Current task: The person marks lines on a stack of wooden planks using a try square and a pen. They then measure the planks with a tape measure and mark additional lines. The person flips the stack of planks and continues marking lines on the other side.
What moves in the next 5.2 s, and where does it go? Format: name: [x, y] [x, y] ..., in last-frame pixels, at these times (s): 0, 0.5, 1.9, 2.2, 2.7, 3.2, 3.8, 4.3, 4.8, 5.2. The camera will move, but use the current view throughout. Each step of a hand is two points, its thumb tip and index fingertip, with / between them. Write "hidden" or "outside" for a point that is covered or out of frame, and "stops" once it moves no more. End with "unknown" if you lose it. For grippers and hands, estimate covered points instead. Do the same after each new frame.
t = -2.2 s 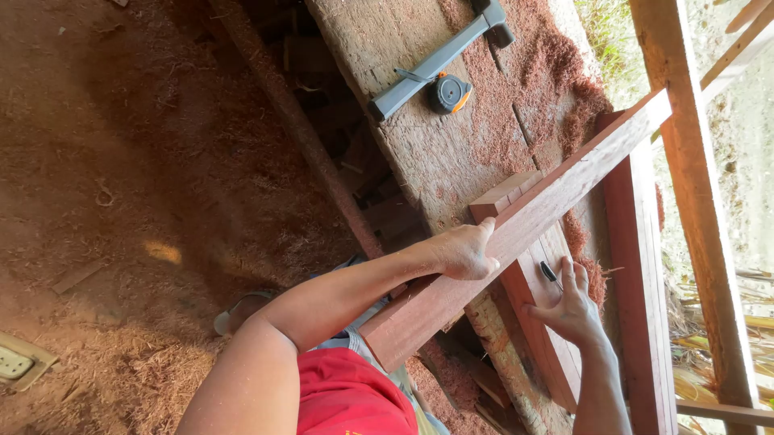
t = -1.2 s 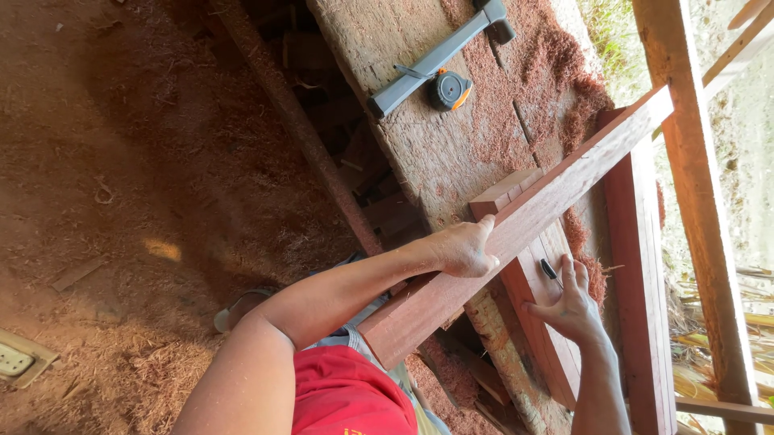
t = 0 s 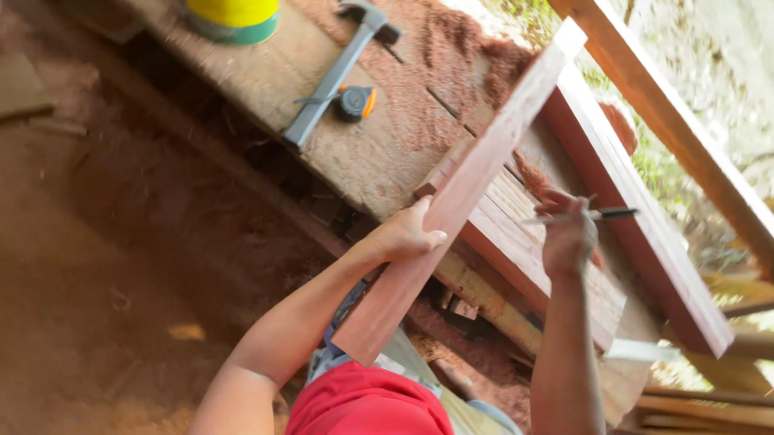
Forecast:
long reddish wooden plank: [466, 191] [457, 189] [452, 186] [449, 187] [451, 174] [591, 278] [675, 298] [648, 233] [622, 220] [622, 220]
pen with black cap: [587, 215] [530, 214] [503, 226] [500, 315] [495, 390] outside outside [742, 401] [704, 376] [695, 402]
metal try square: [639, 350] [639, 350] [639, 350] [639, 350] [639, 350] [639, 350] [639, 350] [639, 350] [639, 350] [657, 393]
left hand: [442, 236]/[423, 194] [450, 229]/[439, 192] [453, 229]/[443, 191] [453, 228]/[446, 195] [469, 242]/[465, 209] [643, 346]/[603, 294] [602, 422]/[606, 385] [512, 323]/[523, 298] [505, 327]/[512, 304] [514, 331]/[523, 307]
right hand: [585, 198]/[554, 192] [516, 201]/[505, 214] [501, 220]/[488, 230] [487, 324]/[474, 332] [479, 388]/[475, 368] outside outside [739, 388]/[744, 383] [697, 371]/[708, 375] [685, 392]/[677, 395]

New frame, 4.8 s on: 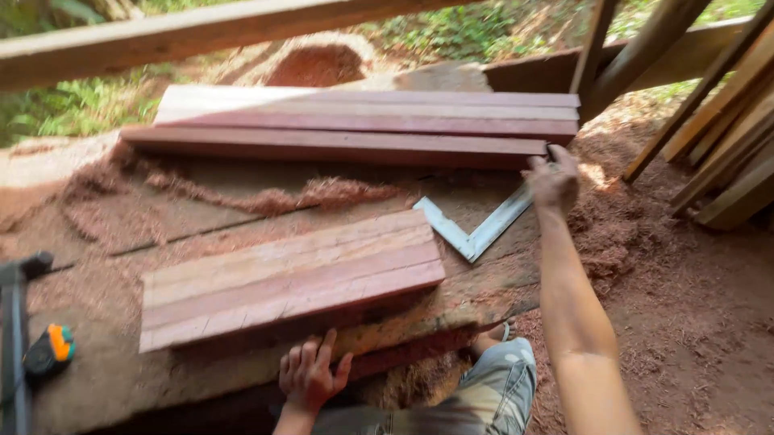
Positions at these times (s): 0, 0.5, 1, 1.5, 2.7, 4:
pen with black cap: [548, 157] [565, 185] [687, 349] [411, 384] hidden [425, 312]
metal try square: [493, 225] [518, 230] [575, 431] [362, 309] [491, 356] [379, 258]
left hand: [347, 351]/[330, 330] [349, 352]/[332, 329] [453, 422]/[463, 372] [370, 400]/[362, 368] outside [359, 332]/[381, 266]
right hand: [538, 161]/[551, 151] [550, 188]/[552, 194] [622, 300]/[613, 295] [397, 393]/[394, 367] [392, 335]/[389, 332] [398, 311]/[393, 294]

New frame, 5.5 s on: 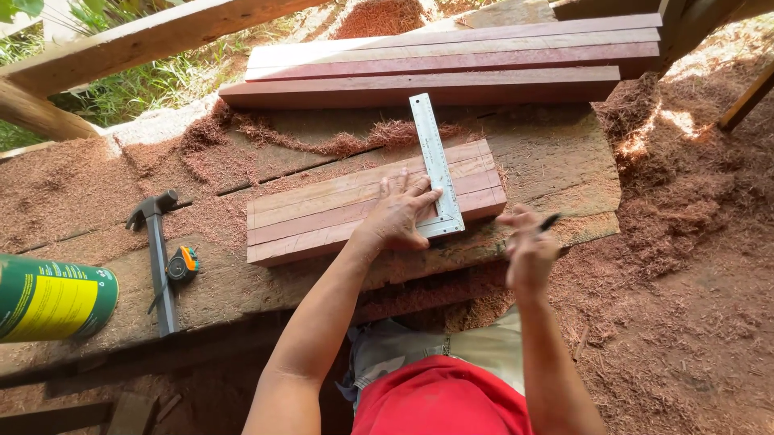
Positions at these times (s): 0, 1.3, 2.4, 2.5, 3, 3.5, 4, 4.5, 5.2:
pen with black cap: [542, 226] [483, 150] [472, 153] [467, 156] [517, 231] [430, 230] [333, 320] [356, 281] [358, 275]
metal try square: [438, 175] [438, 175] [438, 174] [437, 172] [438, 172] [397, 179] [268, 257] [281, 255] [280, 242]
left hand: [420, 248]/[441, 190] [423, 249]/[444, 192] [424, 248]/[443, 191] [424, 247]/[442, 191] [425, 247]/[444, 189] [403, 258]/[404, 216] [304, 291]/[291, 282] [351, 336]/[347, 324] [345, 277]/[331, 236]
right hand: [529, 212]/[508, 216] [469, 146]/[468, 153] [460, 153]/[461, 144] [455, 155]/[455, 148] [497, 241]/[490, 246] [413, 237]/[410, 231] [329, 330]/[320, 296] [357, 292]/[347, 270] [361, 281]/[344, 262]

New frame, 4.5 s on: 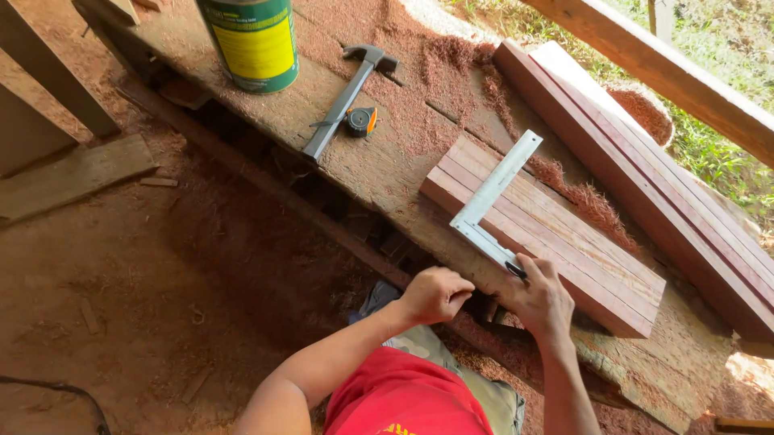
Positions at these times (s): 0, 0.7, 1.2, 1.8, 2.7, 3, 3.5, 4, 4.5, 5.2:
pen with black cap: [516, 271] [514, 267] [522, 265] [520, 265] [523, 265] [591, 234] [500, 163] [493, 159] [500, 160] [500, 157]
metal try square: [487, 193] [486, 183] [483, 182] [480, 182] [482, 182] [483, 179] [494, 166] [489, 179] stops
left hand: [471, 298]/[474, 288] [494, 256]/[521, 221] [498, 248]/[523, 225] [497, 242]/[521, 222] [497, 243]/[523, 222] [498, 235]/[523, 223] [505, 236]/[515, 225] [509, 231]/[514, 223] [500, 230]/[524, 228] [499, 238]/[521, 230]
right hand: [508, 278]/[518, 257] [510, 272]/[518, 249] [512, 268]/[521, 249] [513, 268]/[518, 247] [511, 266]/[521, 246] [561, 220]/[558, 216] [477, 178]/[478, 174] [475, 179]/[480, 176] stops

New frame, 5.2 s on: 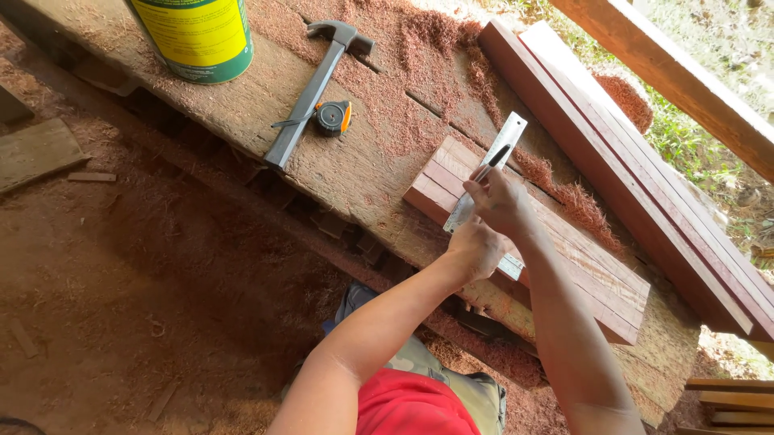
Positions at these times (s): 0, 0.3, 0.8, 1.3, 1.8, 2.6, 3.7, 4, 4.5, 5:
pen with black cap: [491, 166] [504, 148] [508, 128] [509, 120] [499, 137] [552, 239] [551, 416] outside outside outside
metal try square: [474, 187] [471, 194] [474, 196] [475, 193] [476, 191] [484, 184] [609, 387] [604, 424] outside outside
left hand: [488, 252]/[510, 243] [493, 246]/[522, 235] [502, 247]/[522, 235] [498, 243]/[521, 231] [501, 246]/[522, 233] [494, 255]/[511, 228] [556, 409]/[561, 406] [559, 421]/[589, 357] [523, 279]/[582, 217] [517, 272]/[575, 223]
right hand: [467, 188]/[474, 183] [476, 169]/[481, 168] [483, 152]/[490, 153] [486, 141]/[495, 142] [486, 148]/[489, 146] [503, 253]/[503, 248] [538, 414]/[520, 390] outside/[547, 431] outside outside

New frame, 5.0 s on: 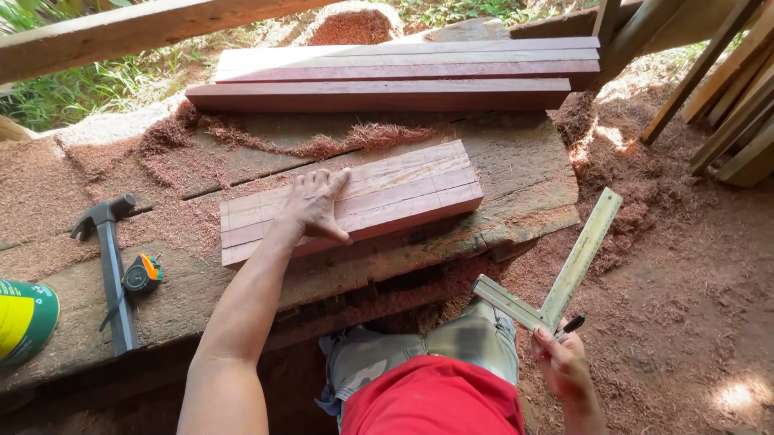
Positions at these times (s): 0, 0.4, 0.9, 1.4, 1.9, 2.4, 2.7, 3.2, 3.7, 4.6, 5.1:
pen with black cap: [570, 327] [562, 324] [566, 270] [561, 279] [551, 277] [546, 279] [548, 260] [554, 280] [585, 301] [597, 310] [619, 319]
metal try square: [572, 273] [564, 269] [548, 230] [547, 231] [539, 230] [531, 228] [520, 212] [532, 227] [569, 251] [593, 249] [619, 267]
stack of short wooden planks: [352, 202] [350, 203] [347, 209] [316, 228] [307, 230] [304, 230] [303, 234] [301, 235] [321, 232] [356, 200] [351, 209]
left hand: [345, 244]/[343, 168] [344, 245]/[342, 169] [345, 253]/[338, 176] [341, 261]/[286, 200] [335, 255]/[271, 209] [333, 254]/[271, 208] [331, 256]/[269, 210] [330, 257]/[269, 212] [330, 274]/[298, 201] [345, 238]/[348, 164] [348, 256]/[344, 180]
right hand: [539, 329]/[533, 323] [532, 325]/[532, 320] [532, 274]/[533, 272] [531, 283]/[530, 284] [522, 280]/[522, 277] [515, 281]/[515, 275] [517, 263]/[514, 256] [523, 278]/[520, 271] [550, 296]/[551, 286] [563, 299]/[565, 294] [581, 301]/[585, 293]

